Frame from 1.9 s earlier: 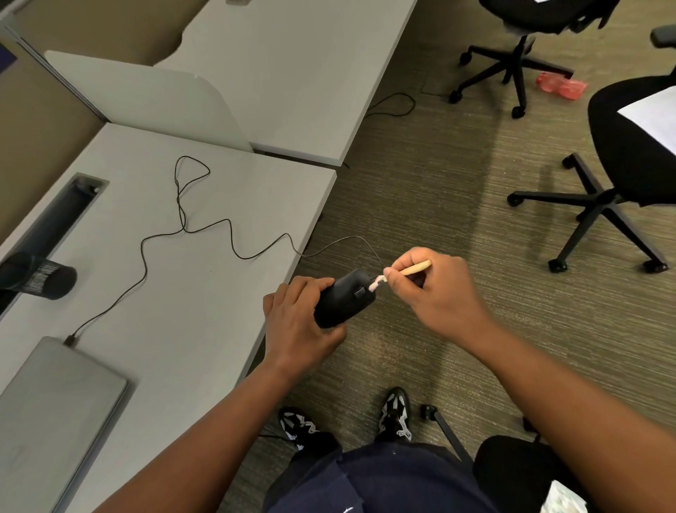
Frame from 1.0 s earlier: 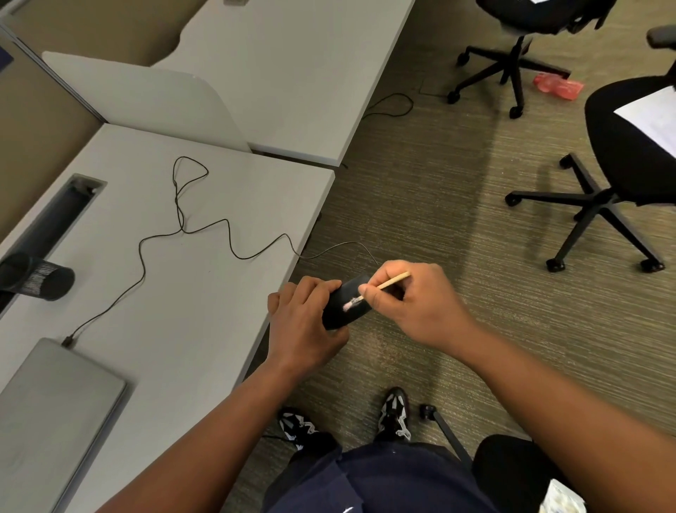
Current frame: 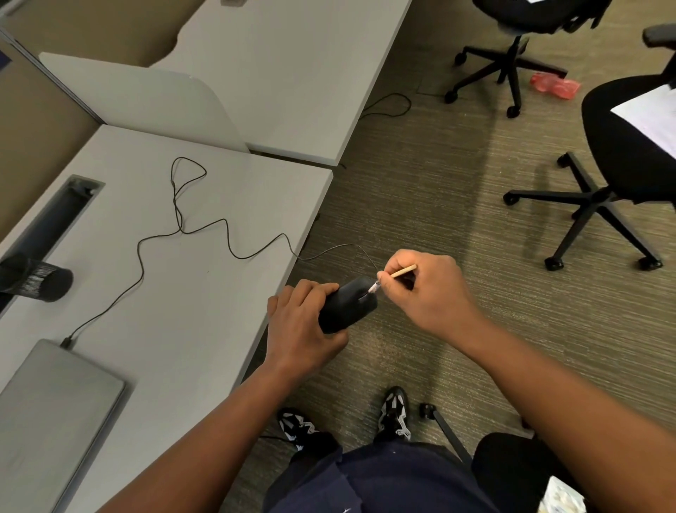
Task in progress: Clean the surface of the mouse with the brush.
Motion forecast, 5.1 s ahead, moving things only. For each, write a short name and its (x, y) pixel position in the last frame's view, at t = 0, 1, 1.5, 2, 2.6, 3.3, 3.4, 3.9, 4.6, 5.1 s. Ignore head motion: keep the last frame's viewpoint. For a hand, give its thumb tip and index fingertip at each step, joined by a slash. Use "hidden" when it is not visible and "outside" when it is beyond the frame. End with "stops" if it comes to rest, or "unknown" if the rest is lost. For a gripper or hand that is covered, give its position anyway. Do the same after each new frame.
small wooden-handled brush: (392, 276) (388, 284) (403, 276) (389, 280) (385, 281) (390, 289) (390, 289) (399, 281) (396, 273) (408, 268)
left hand: (345, 332)/(332, 287) (349, 327)/(332, 284) (356, 329)/(336, 283) (355, 328)/(337, 286) (354, 332)/(338, 290) (353, 338)/(339, 294) (354, 337)/(340, 293) (350, 340)/(337, 294) (339, 334)/(340, 301) (342, 328)/(341, 307)
right hand: (378, 272)/(384, 282) (371, 288)/(375, 289) (389, 275)/(389, 280) (379, 276)/(379, 280) (375, 273)/(380, 285) (378, 280)/(390, 293) (375, 281)/(386, 293) (383, 274)/(389, 287) (384, 270)/(385, 276) (399, 264)/(398, 270)

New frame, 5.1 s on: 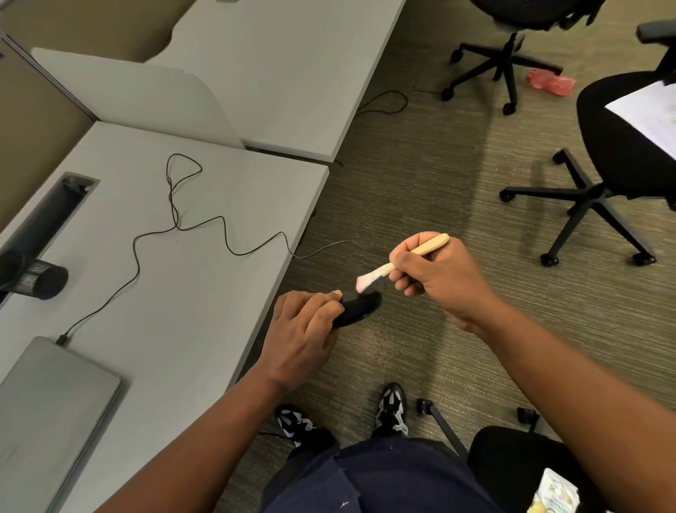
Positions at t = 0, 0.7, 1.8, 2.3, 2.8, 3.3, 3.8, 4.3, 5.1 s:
black wired computer mouse: (352, 308) (350, 304) (333, 285) (330, 282) (333, 281) (322, 279) (323, 279) (323, 281) (334, 278)
small wooden-handled brush: (402, 261) (414, 264) (398, 264) (392, 267) (397, 257) (380, 266) (365, 277) (371, 273) (373, 287)
left hand: (338, 322)/(337, 301) (339, 329)/(332, 283) (340, 311)/(317, 268) (345, 304)/(313, 257) (348, 293)/(325, 265) (342, 293)/(315, 258) (350, 293)/(310, 252) (346, 295)/(318, 259) (346, 296)/(324, 252)
right hand: (394, 258)/(393, 263) (405, 259)/(399, 262) (390, 269)/(382, 268) (380, 273)/(375, 266) (390, 255)/(383, 253) (371, 272)/(360, 267) (363, 282)/(350, 271) (366, 276)/(355, 268) (364, 280)/(353, 283)

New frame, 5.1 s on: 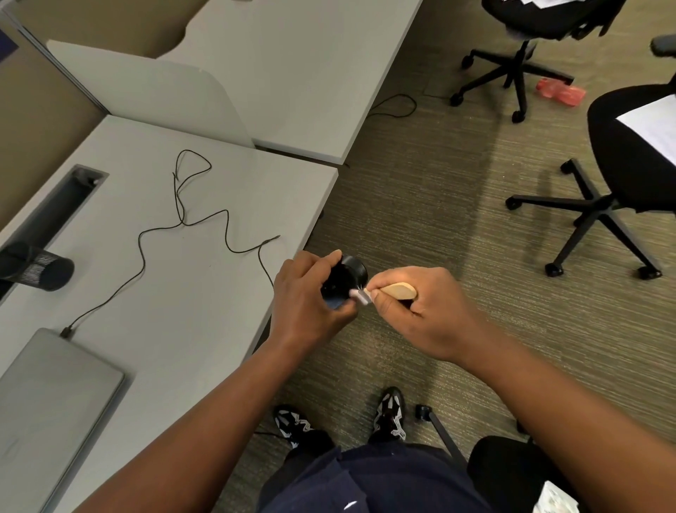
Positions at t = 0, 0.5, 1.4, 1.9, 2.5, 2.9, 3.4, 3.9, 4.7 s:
black wired computer mouse: (342, 281) (345, 284) (345, 283) (346, 288) (357, 302) (364, 312) (373, 316) (381, 314) (366, 303)
small wooden-handled brush: (383, 293) (379, 280) (394, 280) (400, 285) (408, 253) (409, 268) (382, 264) (398, 265) (417, 271)
left hand: (354, 301)/(333, 255) (353, 303)/(335, 260) (351, 305)/(333, 259) (352, 309)/(338, 264) (345, 322)/(342, 282) (354, 318)/(357, 292) (365, 325)/(367, 299) (366, 321)/(369, 297) (355, 313)/(358, 289)
right hand: (375, 286)/(364, 288) (373, 280)/(361, 273) (390, 278)/(380, 286) (394, 279)/(384, 291) (400, 251)/(391, 258) (400, 260)/(394, 270) (372, 265)/(366, 271) (388, 271)/(381, 276) (413, 283)/(400, 285)

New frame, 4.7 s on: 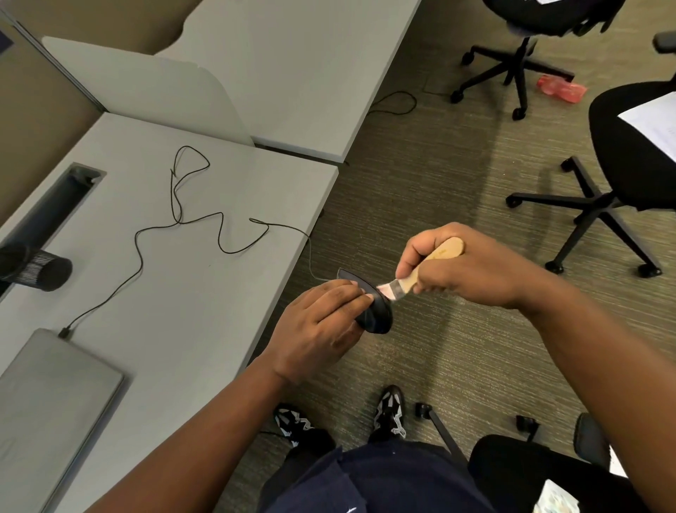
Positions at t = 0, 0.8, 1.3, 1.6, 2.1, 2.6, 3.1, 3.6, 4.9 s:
black wired computer mouse: (368, 304) (368, 303) (363, 302) (361, 298) (351, 296) (339, 277) (320, 263) stops
small wooden-handled brush: (420, 272) (413, 271) (405, 259) (403, 257) (406, 278) (396, 292) (398, 305) (381, 298) (409, 246)
left hand: (356, 314)/(360, 290) (357, 315)/(361, 293) (351, 313)/(355, 291) (350, 311)/(350, 287) (350, 317)/(338, 275) (347, 292)/(324, 261) (316, 267)/(309, 265) (312, 270)/(312, 271) (298, 271)/(309, 267)
right hand: (416, 285)/(402, 287) (409, 282)/(404, 285) (403, 272)/(394, 274) (403, 269)/(392, 271) (402, 290)/(397, 294) (396, 300)/(390, 308) (397, 312)/(391, 318) (380, 303)/(366, 291) (404, 250)/(393, 239)

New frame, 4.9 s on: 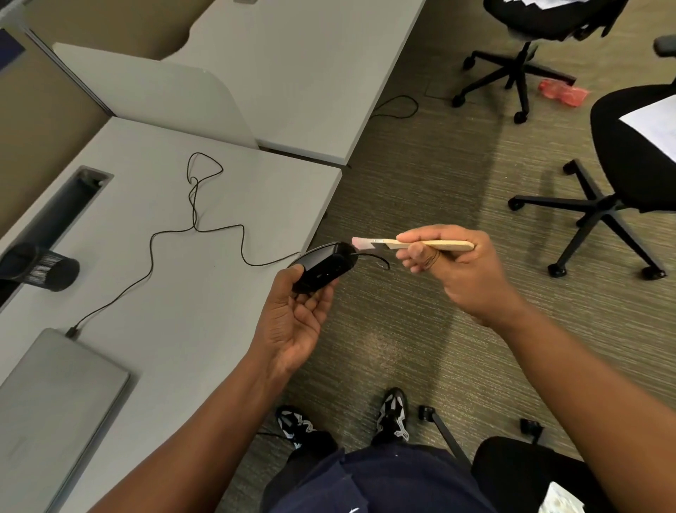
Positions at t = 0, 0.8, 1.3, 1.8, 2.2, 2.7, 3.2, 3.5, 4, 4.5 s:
black wired computer mouse: (322, 267) (324, 267) (325, 267) (333, 270) (357, 298) (347, 295) (349, 298) (353, 300) (350, 300) (346, 298)
small wooden-handled brush: (413, 244) (405, 250) (403, 249) (402, 252) (393, 259) (412, 262) (399, 259) (407, 260) (413, 255) (397, 280)
left hand: (303, 270)/(314, 267) (306, 267)/(315, 266) (312, 265)/(314, 265) (323, 280)/(328, 265) (355, 331)/(360, 289) (345, 327)/(343, 276) (348, 327)/(344, 276) (351, 328)/(349, 276) (349, 327)/(345, 277) (354, 327)/(342, 276)
right hand: (408, 248)/(397, 238) (403, 253)/(392, 245) (396, 252)/(388, 244) (402, 255)/(388, 242) (392, 260)/(382, 250) (411, 269)/(408, 264) (398, 268)/(393, 258) (411, 260)/(406, 257) (414, 255)/(408, 255) (400, 276)/(395, 280)

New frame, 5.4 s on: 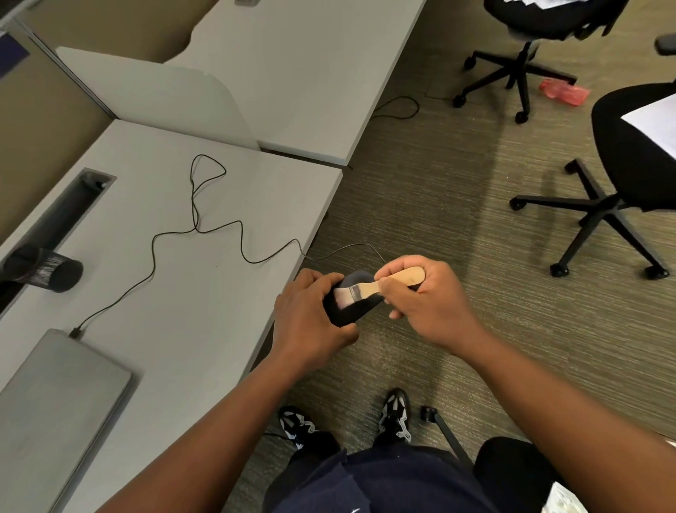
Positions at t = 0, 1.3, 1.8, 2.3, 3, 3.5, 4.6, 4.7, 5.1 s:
small wooden-handled brush: (380, 287) (388, 282) (405, 273) (395, 275) (402, 280) (407, 272) (398, 261) (391, 278) (396, 267)
left hand: (361, 327)/(342, 272) (353, 321)/(328, 263) (353, 327)/(336, 265) (347, 325)/(337, 261) (342, 327)/(336, 262) (344, 323)/(329, 256) (346, 327)/(332, 273) stops
right hand: (385, 283)/(379, 284) (391, 286)/(380, 284) (407, 281)/(398, 277) (398, 281)/(389, 278) (403, 283)/(396, 285) (409, 274)/(401, 276) (398, 268)/(390, 267) (394, 276)/(387, 278) (396, 270)/(390, 270)

